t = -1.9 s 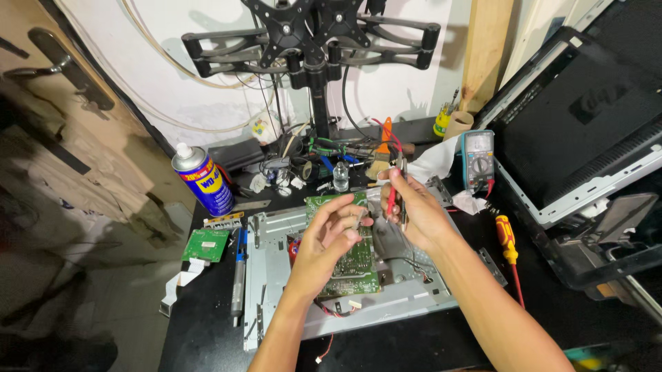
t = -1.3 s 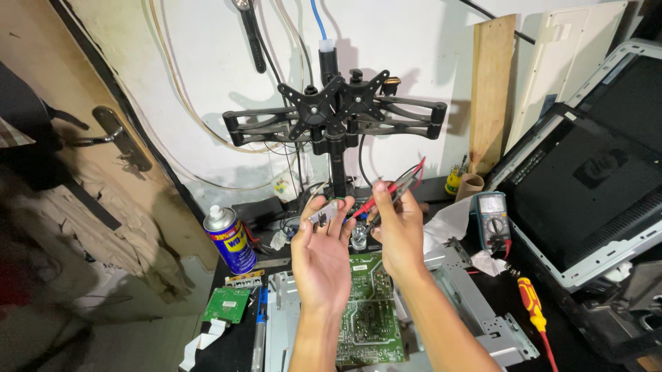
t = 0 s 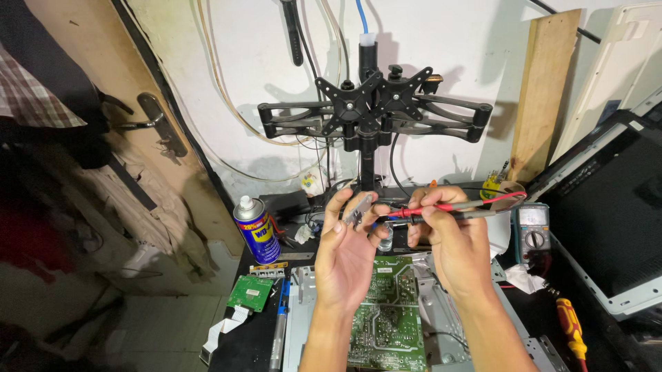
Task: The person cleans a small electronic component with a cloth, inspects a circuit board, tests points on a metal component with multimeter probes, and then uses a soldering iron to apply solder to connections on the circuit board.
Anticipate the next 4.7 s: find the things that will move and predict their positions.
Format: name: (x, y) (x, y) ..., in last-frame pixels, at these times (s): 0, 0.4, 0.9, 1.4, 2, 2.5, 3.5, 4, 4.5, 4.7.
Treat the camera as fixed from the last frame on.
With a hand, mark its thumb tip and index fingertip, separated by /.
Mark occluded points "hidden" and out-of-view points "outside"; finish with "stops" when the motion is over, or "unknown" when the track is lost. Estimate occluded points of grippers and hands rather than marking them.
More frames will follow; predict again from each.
small silver metal heatsink component: (357, 211) (358, 213) (381, 219) (377, 215) (355, 212) (362, 209) (370, 215) (368, 216) (364, 220) (361, 224)
red and black multimeter probes: (434, 212) (420, 209) (427, 200) (428, 209) (418, 224) (440, 217) (434, 227) (425, 226) stops
left hand: (339, 222)/(349, 191) (341, 224)/(346, 197) (370, 230)/(365, 202) (358, 223)/(366, 200) (341, 223)/(347, 197) (352, 228)/(343, 189) (367, 237)/(350, 187) (364, 237)/(344, 186) (348, 241)/(348, 189) (345, 242)/(349, 189)
right hand: (429, 210)/(428, 204) (407, 213)/(408, 200) (406, 212)/(419, 167) (415, 210)/(404, 203) (400, 227)/(389, 216) (442, 211)/(428, 203) (430, 221)/(418, 209) (426, 220)/(415, 210) stops

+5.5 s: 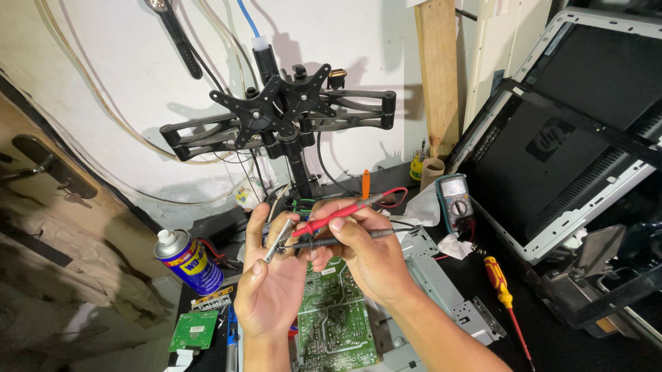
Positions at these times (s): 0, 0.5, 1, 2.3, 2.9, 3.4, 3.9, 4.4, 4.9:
small silver metal heatsink component: (279, 241) (280, 242) (281, 243) (275, 226) (276, 226) (278, 228) (268, 228) (279, 233) (277, 234)
red and black multimeter probes: (336, 227) (335, 229) (336, 230) (342, 225) (343, 224) (342, 223) (345, 222) (347, 225) (349, 233)
left hand: (256, 264)/(263, 207) (257, 266)/(265, 209) (258, 267)/(268, 208) (290, 250)/(229, 208) (291, 249)/(229, 209) (297, 248)/(237, 212) (260, 249)/(248, 211) (292, 253)/(245, 217) (296, 252)/(241, 223)
right hand: (338, 221)/(321, 215) (337, 221)/(319, 219) (338, 222)/(320, 221) (342, 216)/(325, 208) (344, 215)/(326, 208) (346, 216)/(330, 210) (345, 216)/(334, 206) (346, 221)/(334, 211) (342, 230)/(333, 216)

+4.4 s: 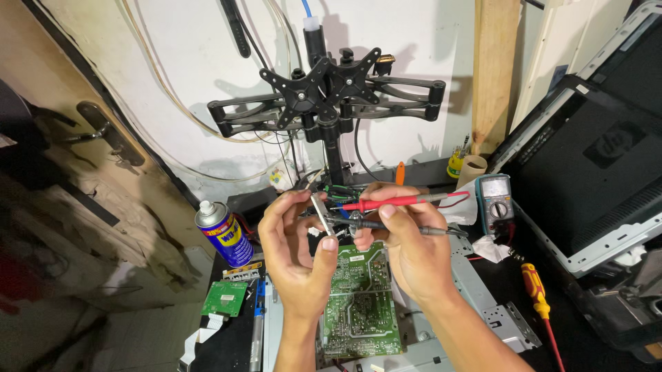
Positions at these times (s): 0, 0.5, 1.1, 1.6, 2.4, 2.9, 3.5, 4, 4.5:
small silver metal heatsink component: (322, 215) (321, 216) (322, 217) (321, 217) (331, 228) (333, 229) (335, 230) (339, 222) (342, 220)
left hand: (333, 236)/(289, 196) (338, 236)/(287, 201) (338, 237)/(289, 206) (335, 238)/(288, 206) (341, 252)/(307, 210) (344, 253)/(313, 211) (346, 254)/(315, 212) (356, 234)/(323, 214) (348, 224)/(337, 214)
right hand: (390, 210)/(378, 199) (387, 218)/(378, 204) (387, 220)/(376, 208) (393, 216)/(382, 203) (395, 220)/(385, 211) (398, 218)/(387, 210) (398, 216)/(388, 211) (395, 212)/(390, 196) (397, 216)/(390, 198)

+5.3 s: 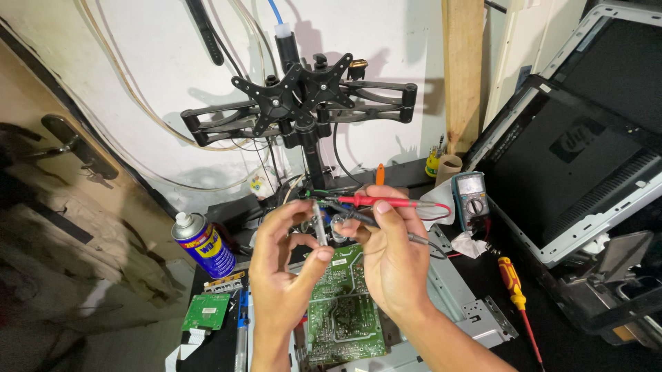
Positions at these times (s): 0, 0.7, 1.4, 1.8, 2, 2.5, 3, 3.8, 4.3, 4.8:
small silver metal heatsink component: (319, 224) (309, 224) (315, 229) (315, 230) (315, 231) (311, 235) (309, 242) (309, 245) (309, 233) (311, 234)
left hand: (328, 249)/(297, 206) (316, 248)/(295, 217) (322, 255)/(301, 219) (323, 257)/(303, 222) (322, 258)/(302, 222) (316, 260)/(302, 227) (310, 263)/(305, 232) (312, 266)/(308, 234) (324, 258)/(291, 214) (327, 257)/(296, 219)
right hand: (385, 208)/(374, 192) (369, 211)/(354, 198) (369, 211)/(355, 202) (369, 213)/(354, 206) (369, 213)/(353, 207) (372, 217)/(358, 208) (370, 217)/(355, 211) (369, 218)/(354, 212) (373, 216)/(355, 204) (373, 213)/(357, 204)

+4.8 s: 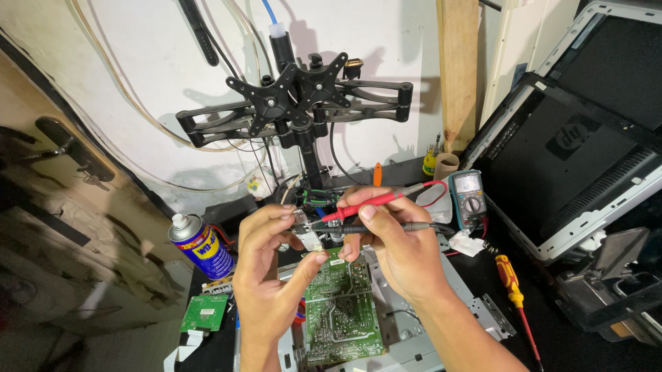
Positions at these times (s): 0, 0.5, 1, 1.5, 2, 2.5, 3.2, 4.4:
small silver metal heatsink component: (307, 232) (305, 231) (306, 231) (307, 230) (296, 227) (286, 216) (337, 214) (344, 276)
red and black multimeter probes: (365, 217) (366, 216) (366, 215) (367, 215) (373, 208) (397, 209) (439, 249) (422, 270)
left hand: (324, 256)/(292, 217) (320, 253)/(289, 219) (320, 253)/(289, 219) (320, 253)/(291, 220) (313, 250)/(275, 212) (280, 234)/(280, 200) (320, 217)/(329, 208) (334, 287)/(336, 277)
right hand: (369, 210)/(353, 202) (371, 209)/(355, 201) (371, 209)/(355, 200) (371, 209)/(356, 200) (378, 201)/(364, 193) (398, 199)/(380, 183) (413, 234)/(433, 214) (350, 275)/(345, 271)

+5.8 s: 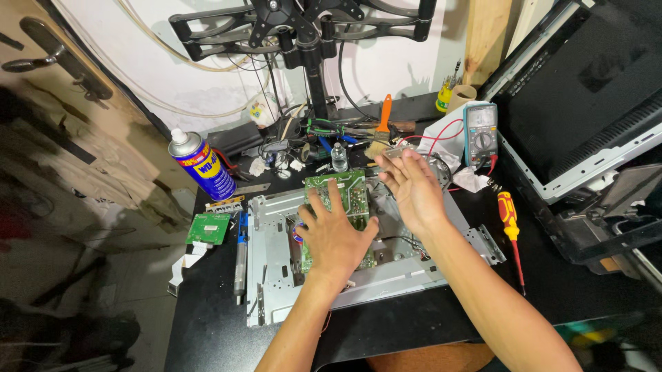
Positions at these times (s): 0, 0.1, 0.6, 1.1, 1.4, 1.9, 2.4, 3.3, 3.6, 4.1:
small silver metal heatsink component: (397, 151) (400, 148) (385, 163) (326, 122) (338, 102) (349, 105) (335, 118) (344, 110) (355, 104) (344, 117)
green and orange power circuit board: (339, 217) (342, 210) (303, 182) (287, 168) (276, 140) (292, 137) (306, 143) stops
left hand: (376, 222)/(328, 180) (372, 215)/(322, 178) (248, 179)/(316, 157) (227, 173)/(297, 143) (210, 143)/(282, 102) (228, 137)/(296, 102) (250, 143)/(296, 120) (252, 144)/(297, 119) (253, 142)/(300, 114) (251, 140)/(296, 119)
right hand: (409, 153)/(404, 156) (411, 151)/(406, 154) (383, 169)/(381, 158) (332, 128)/(330, 103) (354, 98)/(348, 89) (365, 104)/(356, 102) (346, 129)/(344, 109) (351, 121)/(357, 101) (369, 112)/(358, 96) (358, 124)/(352, 109)

